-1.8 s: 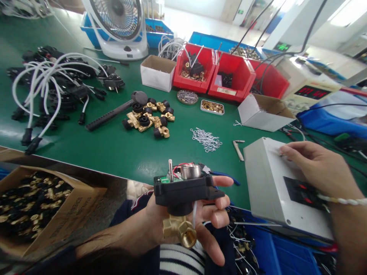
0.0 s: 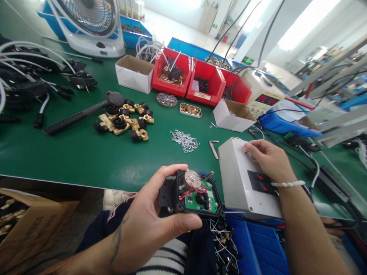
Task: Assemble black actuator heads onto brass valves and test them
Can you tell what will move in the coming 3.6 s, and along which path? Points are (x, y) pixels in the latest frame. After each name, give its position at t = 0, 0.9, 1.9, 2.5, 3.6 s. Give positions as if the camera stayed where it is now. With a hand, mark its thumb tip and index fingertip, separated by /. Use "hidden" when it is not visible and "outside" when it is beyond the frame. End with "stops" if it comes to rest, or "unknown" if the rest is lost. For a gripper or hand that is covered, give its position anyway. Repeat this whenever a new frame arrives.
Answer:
left hand: (200, 218)/(186, 168) (206, 216)/(189, 172) (183, 172)/(188, 169) stops

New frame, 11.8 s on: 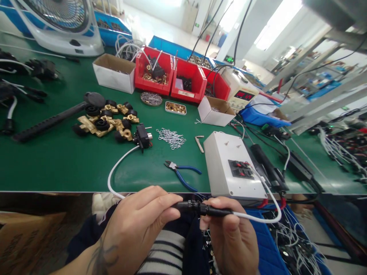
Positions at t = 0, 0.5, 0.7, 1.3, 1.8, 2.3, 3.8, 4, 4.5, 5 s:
black actuator head with white lead: (143, 137) (143, 137) (143, 137) (143, 137) (143, 139) (156, 158) (164, 195) (165, 194) (167, 203) (167, 209)
white test cable with black connector: (258, 219) (256, 217) (255, 214) (253, 213) (224, 203) stops
left hand: (177, 207)/(183, 202) (178, 208)/(182, 204) (177, 208)/(181, 201) (181, 211)/(182, 206) (151, 147)/(136, 132) (137, 154)/(146, 148) (141, 171)/(161, 169) (142, 170)/(160, 169) (159, 207)/(171, 190) (160, 194)/(160, 204)
right hand: (233, 216)/(213, 204) (225, 215)/(209, 206) (225, 216)/(208, 207) (212, 207)/(201, 201) (234, 218)/(220, 220) (230, 144)/(226, 141) (255, 141)/(267, 129) (227, 215)/(226, 158) (169, 230)/(182, 180) (156, 236)/(170, 185)

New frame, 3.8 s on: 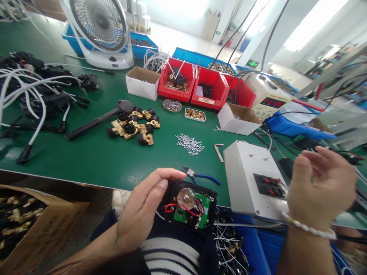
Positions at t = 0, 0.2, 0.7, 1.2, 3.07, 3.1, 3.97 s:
black actuator head with white lead: (189, 205) (190, 204) (193, 214) (192, 220) (177, 164) stops
brass valve with black collar: (146, 139) (146, 139) (146, 139) (146, 139) (170, 177) (172, 182) (193, 211)
left hand: (165, 176)/(183, 177) (165, 176)/(182, 177) (182, 216)/(195, 201) (183, 202)/(183, 213) (188, 187)/(174, 171) (193, 194)/(177, 176) (178, 194)/(185, 195)
right hand: (292, 156)/(307, 143) (260, 240)/(256, 174) (189, 241)/(205, 190) (176, 245)/(192, 194) unknown

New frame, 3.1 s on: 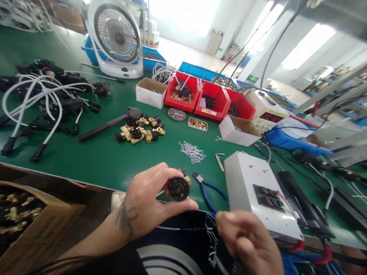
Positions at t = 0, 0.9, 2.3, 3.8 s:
black actuator head with white lead: (182, 172) (182, 172) (182, 181) hidden
brass valve with black collar: (179, 188) (198, 216) (199, 214) (189, 212)
left hand: (197, 200)/(183, 182) (183, 200)/(189, 201) (181, 176)/(176, 178) unknown
right hand: (232, 235)/(220, 203) (206, 232)/(189, 203) (209, 230)/(193, 205) (194, 222)/(189, 196)

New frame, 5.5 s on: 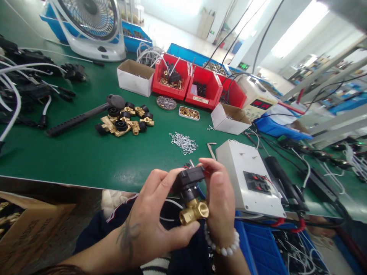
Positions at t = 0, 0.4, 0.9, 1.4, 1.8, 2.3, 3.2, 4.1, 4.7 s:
black actuator head with white lead: (190, 177) (174, 172) (173, 172) (174, 171) (174, 172) (178, 176) (171, 168) stops
brass valve with black collar: (194, 209) (178, 193) (176, 193) (178, 193) (178, 196) (182, 203) (174, 187) (173, 188) (174, 191)
blue-handled cutting pliers: (197, 179) (197, 179) (197, 179) (197, 179) (197, 179) (198, 179) (198, 179) (298, 172) (234, 172)
small metal cotter pin: hidden hidden hidden (187, 154) (187, 169) (179, 183) (171, 176) stops
left hand: (189, 215)/(188, 171) (178, 195)/(174, 167) (175, 195)/(172, 167) (175, 197)/(173, 166) (176, 200)/(173, 164) (178, 206)/(176, 166) (173, 191)/(171, 161) (172, 192)/(173, 161) (172, 194)/(173, 162)
right hand: (222, 167)/(207, 161) (238, 150)/(240, 150) (193, 151)/(188, 153) (192, 158)/(187, 157) (191, 166)/(188, 160) (187, 180)/(181, 184) (195, 201)/(201, 173) (231, 169)/(233, 163) (217, 175)/(216, 170)

